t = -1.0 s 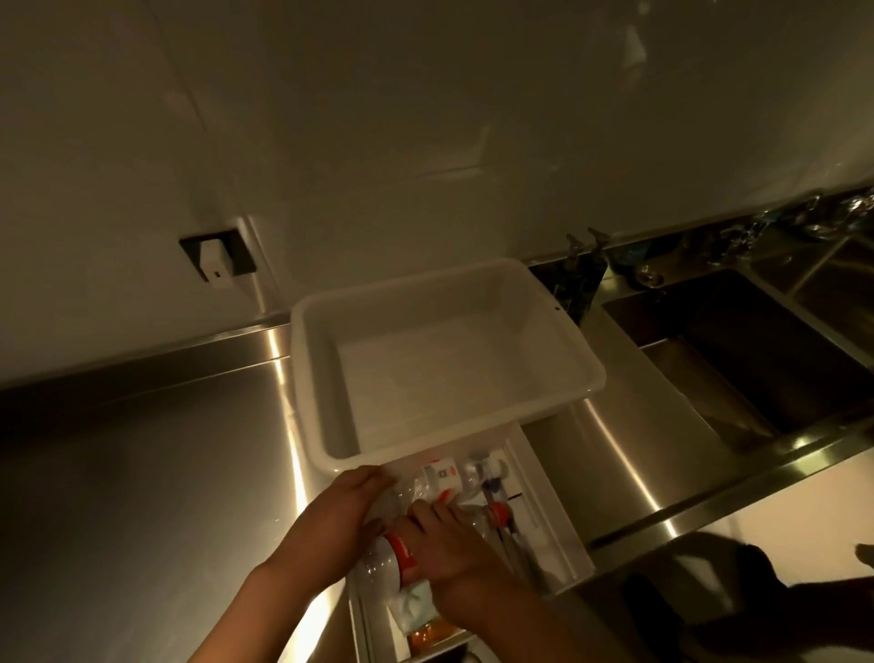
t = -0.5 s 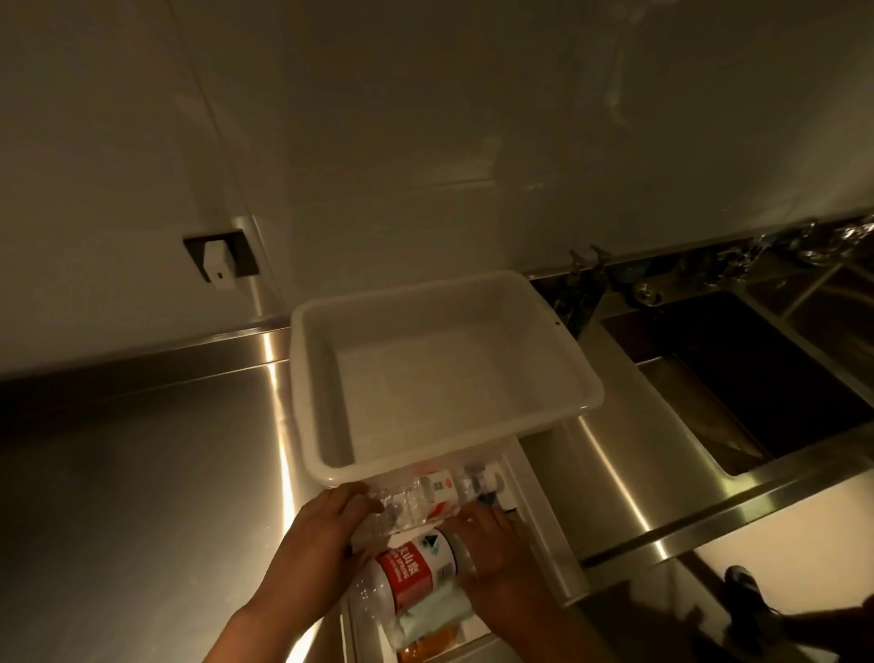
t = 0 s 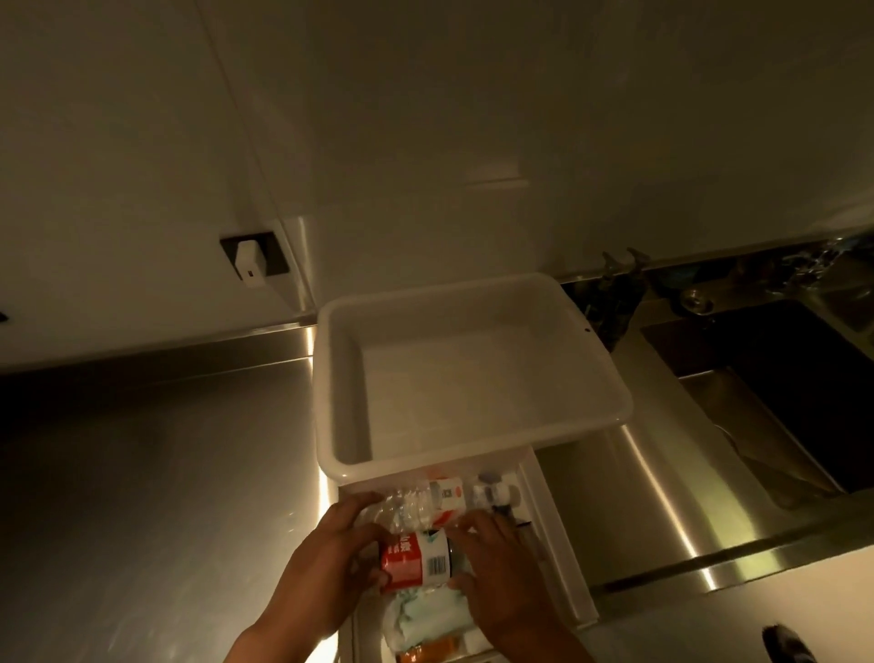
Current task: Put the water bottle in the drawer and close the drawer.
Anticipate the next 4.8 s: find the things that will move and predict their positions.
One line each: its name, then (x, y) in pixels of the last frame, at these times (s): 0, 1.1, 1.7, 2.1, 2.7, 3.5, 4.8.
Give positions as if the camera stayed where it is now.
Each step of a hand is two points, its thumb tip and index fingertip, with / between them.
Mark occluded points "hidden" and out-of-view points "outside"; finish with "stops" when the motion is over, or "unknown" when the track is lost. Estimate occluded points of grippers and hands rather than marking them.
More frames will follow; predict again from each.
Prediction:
clear water bottle with red label and red cap: (437, 558) (436, 561) (436, 561) (436, 561) (418, 595) (409, 482) (415, 329)
white plastic drawer: (457, 567) (457, 567) (457, 563) (453, 566) (438, 596) (430, 485) (430, 338)
left hand: (382, 579)/(398, 543) outside/(396, 657) outside outside outside outside (387, 400)/(385, 388)
right hand: (452, 569)/(442, 518) outside/(497, 609) outside/(518, 636) outside/(532, 661) outside (555, 588)/(556, 587) (495, 384)/(487, 374)

